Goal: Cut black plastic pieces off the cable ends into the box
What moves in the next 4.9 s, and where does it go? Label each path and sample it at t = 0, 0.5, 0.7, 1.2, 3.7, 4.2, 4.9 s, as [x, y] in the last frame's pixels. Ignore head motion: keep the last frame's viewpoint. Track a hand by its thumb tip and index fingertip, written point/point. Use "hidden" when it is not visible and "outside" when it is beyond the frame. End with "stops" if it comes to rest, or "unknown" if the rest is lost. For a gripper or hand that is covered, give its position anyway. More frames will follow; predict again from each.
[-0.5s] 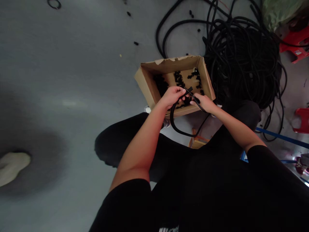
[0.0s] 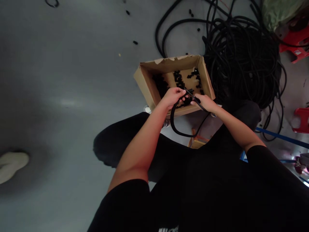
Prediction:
black rubber cable: [173, 125] [178, 122] [177, 122] [177, 121] hidden [90, 130] [124, 121]
black-handled scissors: [195, 99] [195, 98] [194, 98] [195, 98] hidden [203, 132] [208, 102]

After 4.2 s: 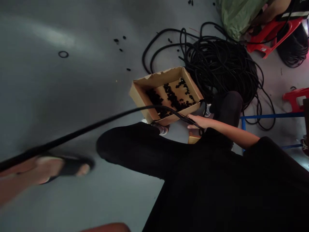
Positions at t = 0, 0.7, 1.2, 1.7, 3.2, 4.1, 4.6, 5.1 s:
black rubber cable: [92, 127] [119, 120] [119, 112] [121, 111] [123, 119] [119, 115] [118, 110] [120, 108]
black-handled scissors: [192, 122] [188, 94] [177, 93] [176, 95] [181, 97] stops
right hand: [186, 129]/[188, 123] [180, 97]/[184, 97] [166, 94]/[173, 96] [166, 96]/[175, 98] [171, 100]/[179, 101] [173, 102]/[179, 101] [169, 99]/[179, 101] [173, 102]/[180, 102]

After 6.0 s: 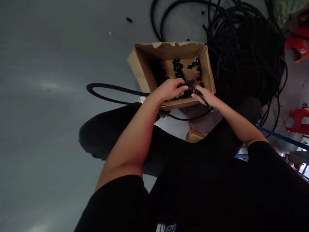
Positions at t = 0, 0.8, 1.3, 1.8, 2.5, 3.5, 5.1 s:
black rubber cable: [118, 88] [118, 96] [118, 91] [120, 99] [119, 95] [119, 97] [122, 95]
black-handled scissors: [197, 93] [197, 94] [196, 93] [196, 93] [198, 92] [196, 95] [197, 103]
left hand: [189, 89]/[184, 91] [188, 88]/[187, 84] [188, 88]/[186, 85] [191, 85]/[186, 87] [189, 92]/[186, 88] [190, 89]/[186, 86] [187, 99]/[185, 97]
right hand: [188, 95]/[195, 94] [190, 96]/[193, 93] [188, 96]/[193, 94] [185, 95]/[192, 94] [190, 95]/[194, 92] [189, 98]/[193, 94] [187, 104]/[191, 105]

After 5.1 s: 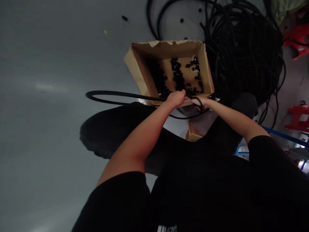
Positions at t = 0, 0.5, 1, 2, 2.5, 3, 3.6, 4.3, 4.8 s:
black rubber cable: [121, 94] [121, 100] [121, 97] [123, 90] [123, 106] [123, 107] [123, 107] [123, 99] [124, 93]
left hand: [186, 97]/[184, 96] [186, 96]/[185, 96] [180, 90]/[180, 89] [184, 93]/[185, 93] [186, 93]/[185, 96] [189, 95]/[185, 97] [186, 90]/[183, 90] [186, 91]/[182, 87] [186, 93]/[186, 91]

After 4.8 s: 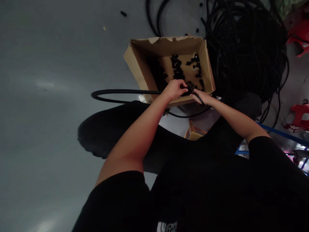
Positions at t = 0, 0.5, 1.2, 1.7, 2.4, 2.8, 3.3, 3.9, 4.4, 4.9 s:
black rubber cable: [123, 92] [123, 96] [124, 103] [125, 94] [125, 91] [124, 96] [126, 99] [128, 99] [128, 96] [128, 94]
left hand: [186, 91]/[186, 89] [187, 89]/[186, 89] [186, 90]/[186, 86] [185, 89]/[184, 83] [186, 88]/[184, 87] [186, 88]/[184, 89] [186, 90]/[186, 83] stops

